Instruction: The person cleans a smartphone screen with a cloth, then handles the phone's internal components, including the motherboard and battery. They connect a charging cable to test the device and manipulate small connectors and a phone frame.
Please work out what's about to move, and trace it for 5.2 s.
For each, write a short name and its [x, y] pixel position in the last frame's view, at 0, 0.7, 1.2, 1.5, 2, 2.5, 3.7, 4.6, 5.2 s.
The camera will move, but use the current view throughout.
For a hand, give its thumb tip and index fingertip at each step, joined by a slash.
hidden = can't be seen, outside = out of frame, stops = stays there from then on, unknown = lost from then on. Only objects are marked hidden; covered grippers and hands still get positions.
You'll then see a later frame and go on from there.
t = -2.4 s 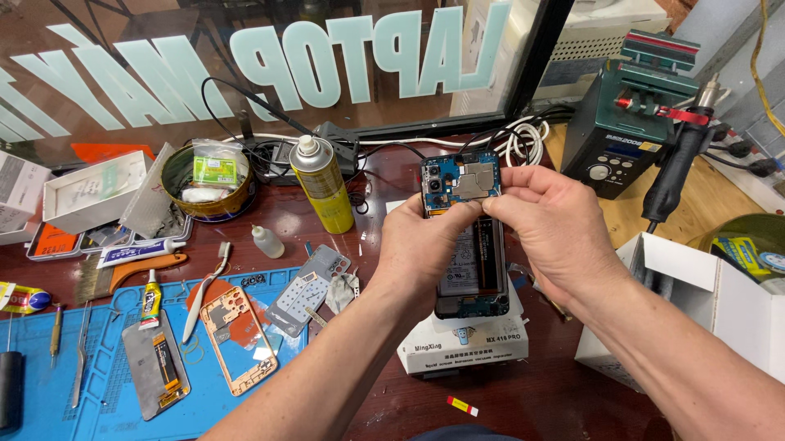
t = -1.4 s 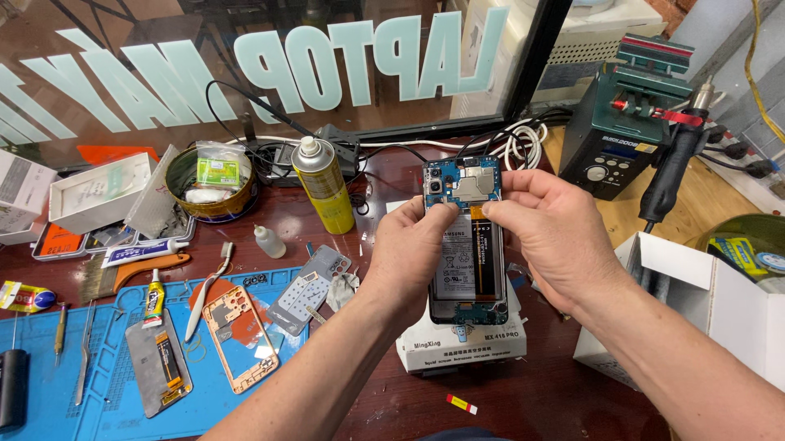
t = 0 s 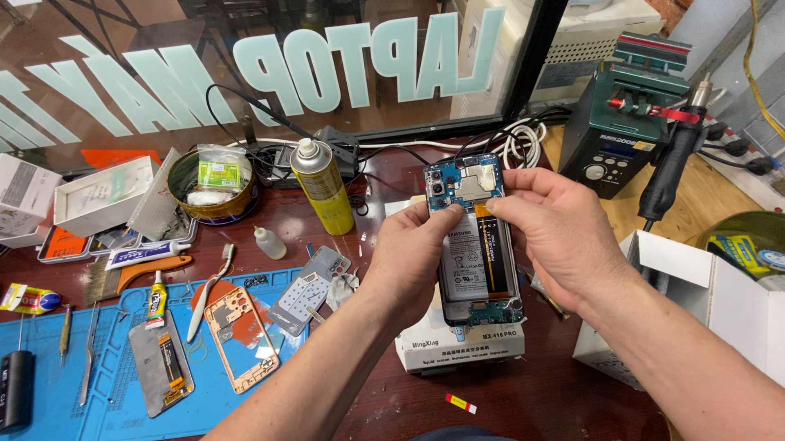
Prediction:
smartphone with exposed battery and motherboard: [473, 239] [474, 242] [476, 242] [475, 241] [478, 243] [479, 242] [463, 232] outside outside
left hand: [459, 207]/[470, 207] [461, 210]/[470, 209] [463, 216]/[476, 209] [463, 212]/[478, 208] [464, 215]/[477, 210] [466, 215]/[478, 211] [445, 210]/[457, 204] outside outside
right hand: [495, 200]/[488, 181] [498, 205]/[490, 181] [475, 202]/[474, 183] [472, 201]/[472, 183] [476, 205]/[474, 188] [479, 205]/[476, 186] [457, 198]/[446, 175] outside outside

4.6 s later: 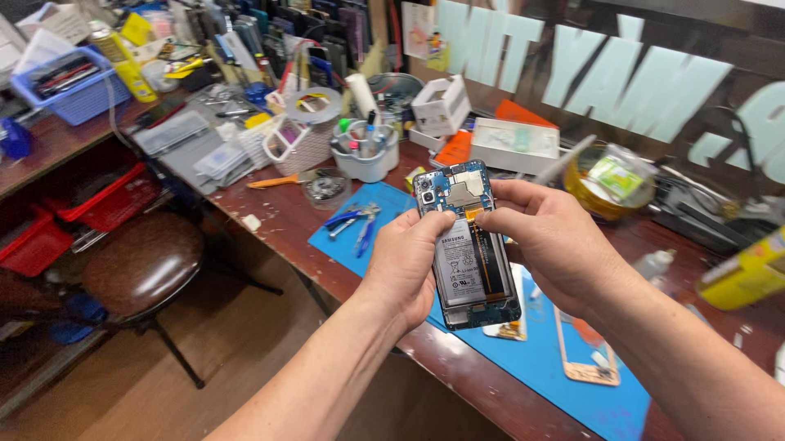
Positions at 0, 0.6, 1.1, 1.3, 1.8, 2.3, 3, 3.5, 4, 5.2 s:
smartphone with exposed battery and motherboard: [467, 245] [220, 151] [136, 86] [131, 73] [123, 54] [135, 49] [131, 43] [126, 40] [124, 42] outside
black multi-head charging cable: hidden hidden hidden hidden [97, 119] [100, 120] [97, 115] [101, 118] [96, 114] [56, 20]
black smartphone with red edge: [159, 113] [159, 113] [159, 113] [159, 113] [159, 113] [159, 113] [139, 96] [130, 92] [110, 81] [110, 81]
left hand: [448, 213]/[455, 208] [196, 131]/[211, 125] [119, 68]/[129, 69] [120, 56]/[133, 61] [125, 120]/[122, 118] [132, 122]/[127, 123] [125, 110]/[123, 116] [125, 114]/[126, 121] [121, 110]/[124, 117] outside/[82, 10]
right hand: [483, 217]/[465, 190] [214, 136]/[218, 128] [131, 91]/[136, 94] [127, 77]/[130, 76] [119, 54]/[123, 54] [131, 48]/[135, 50] [128, 42]/[132, 44] [123, 39]/[128, 42] [121, 40]/[127, 44] outside/[91, 4]

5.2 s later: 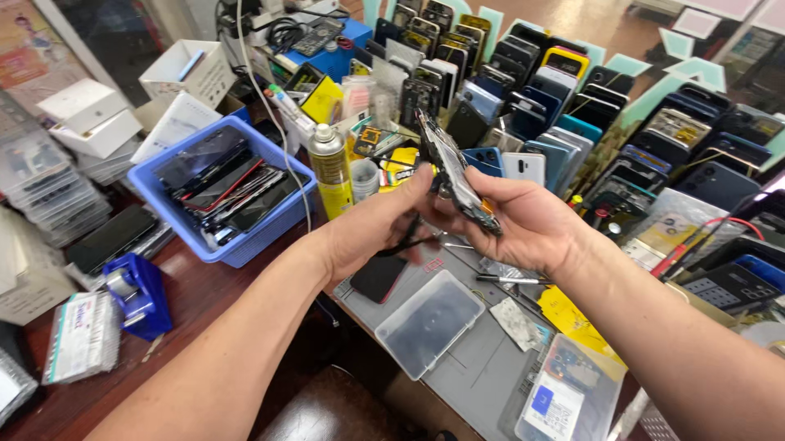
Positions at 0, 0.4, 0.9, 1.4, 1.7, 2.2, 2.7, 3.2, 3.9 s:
smartphone with exposed battery and motherboard: [456, 172] [498, 165] [466, 196] [473, 178] [474, 171] [456, 168] [404, 183] [384, 170] [377, 189]
black multi-head charging cable: [407, 239] [426, 226] [402, 243] [402, 243] [400, 243] [388, 242] [363, 289] [339, 294] [358, 303]
left hand: [429, 173]/[453, 210] [439, 237]/[449, 249] [435, 219]/[440, 238] [441, 228]/[432, 261] [439, 229]/[436, 259] [428, 219]/[426, 238] [376, 196]/[366, 184] [339, 220]/[357, 232] [369, 277]/[363, 260]
right hand: [473, 166]/[442, 178] [507, 160]/[492, 154] [480, 182]/[464, 187] [476, 176]/[464, 169] [475, 170]/[468, 162] [458, 172]/[454, 165] [399, 191]/[390, 178] [381, 176]/[372, 166] [379, 199]/[368, 188]

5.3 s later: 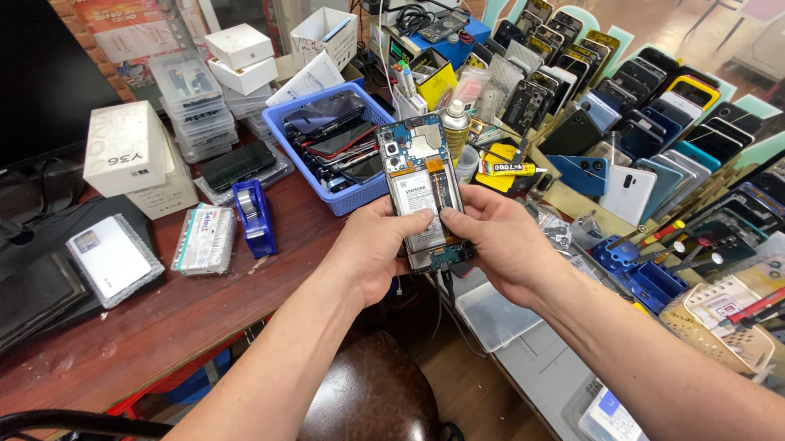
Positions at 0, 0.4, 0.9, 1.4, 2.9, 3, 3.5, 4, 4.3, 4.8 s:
smartphone with exposed battery and motherboard: [424, 194] [431, 197] [453, 194] [459, 195] [430, 194] [431, 194] [438, 196] [445, 196] [439, 198] [437, 193]
black multi-head charging cable: [445, 287] [444, 293] [463, 289] [466, 289] [439, 290] [439, 289] [446, 290] stops
left hand: [427, 213]/[433, 202] [419, 171]/[425, 167] [445, 165]/[452, 162] [450, 167]/[456, 164] [433, 165]/[430, 167] [433, 166]/[432, 166] [441, 164]/[439, 167] [452, 164]/[447, 165] [442, 164]/[437, 166] [441, 163]/[438, 165]
right hand: [446, 212]/[431, 194] [448, 214]/[437, 199] [470, 162]/[465, 161] [477, 164]/[476, 165] [448, 163]/[444, 169] [449, 163]/[445, 167] [453, 164]/[449, 167] [461, 163]/[460, 169] [455, 168]/[450, 168] [454, 162]/[452, 165]

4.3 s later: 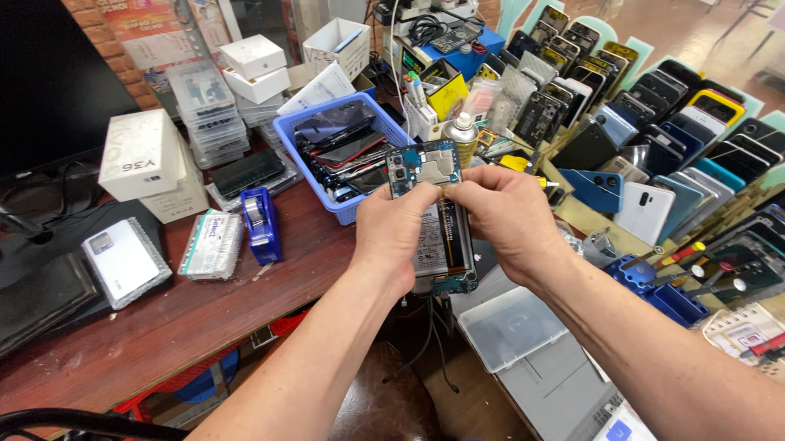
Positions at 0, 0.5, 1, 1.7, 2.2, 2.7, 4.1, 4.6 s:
smartphone with exposed battery and motherboard: [433, 218] [430, 213] [428, 216] [384, 208] [311, 217] [293, 214] [295, 223] [301, 230]
black multi-head charging cable: [442, 318] [438, 314] [436, 315] [414, 302] [347, 300] [337, 290] [344, 299] [350, 308]
left hand: [436, 183]/[432, 185] [435, 183]/[432, 185] [432, 184]/[431, 187] [367, 180]/[375, 176] [293, 188]/[301, 187] [277, 201]/[282, 191] [275, 201]/[283, 197] [287, 199]/[294, 198]
right hand: [450, 188]/[446, 187] [448, 182]/[447, 185] [445, 185]/[446, 185] [396, 208]/[392, 197] [323, 218]/[321, 206] [307, 212]/[306, 196] [307, 220]/[308, 207] [308, 227]/[307, 214]

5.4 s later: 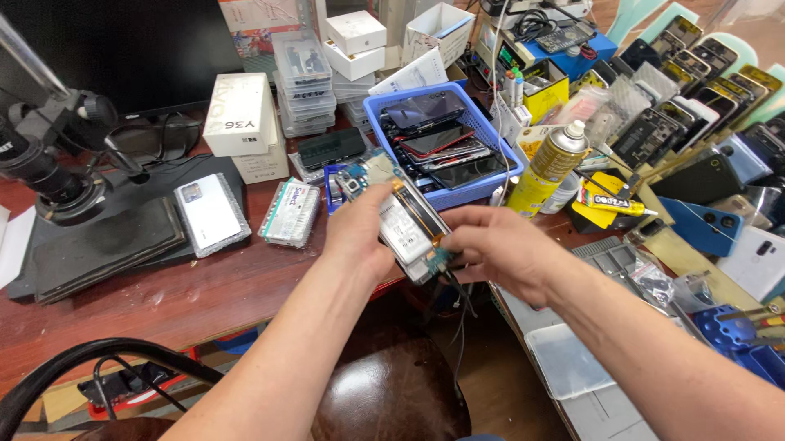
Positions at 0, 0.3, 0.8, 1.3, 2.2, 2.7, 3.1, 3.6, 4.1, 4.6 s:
smartphone with exposed battery and motherboard: [395, 218] [418, 208] [420, 217] [407, 214] [389, 199] [406, 209] [437, 179] [452, 167] [439, 168] [426, 174]
black multi-head charging cable: [464, 298] [476, 293] [482, 299] [471, 295] [454, 289] [445, 303] [473, 279] [482, 267] [465, 265] [456, 268]
left hand: [390, 183]/[394, 183] [433, 239]/[427, 220] [447, 253]/[432, 232] [438, 248]/[421, 229] [422, 235]/[406, 219] [390, 162]/[430, 187] [386, 154]/[462, 161] [398, 145]/[478, 144] [390, 141]/[462, 149] [376, 149]/[449, 154]
right hand: [449, 243]/[435, 230] [457, 238]/[444, 221] [449, 247]/[447, 230] [440, 243]/[436, 226] [425, 238]/[423, 218] [420, 274]/[420, 217] [474, 267]/[482, 262] [473, 258]/[483, 259] [457, 259]/[465, 258] [447, 261]/[456, 262]

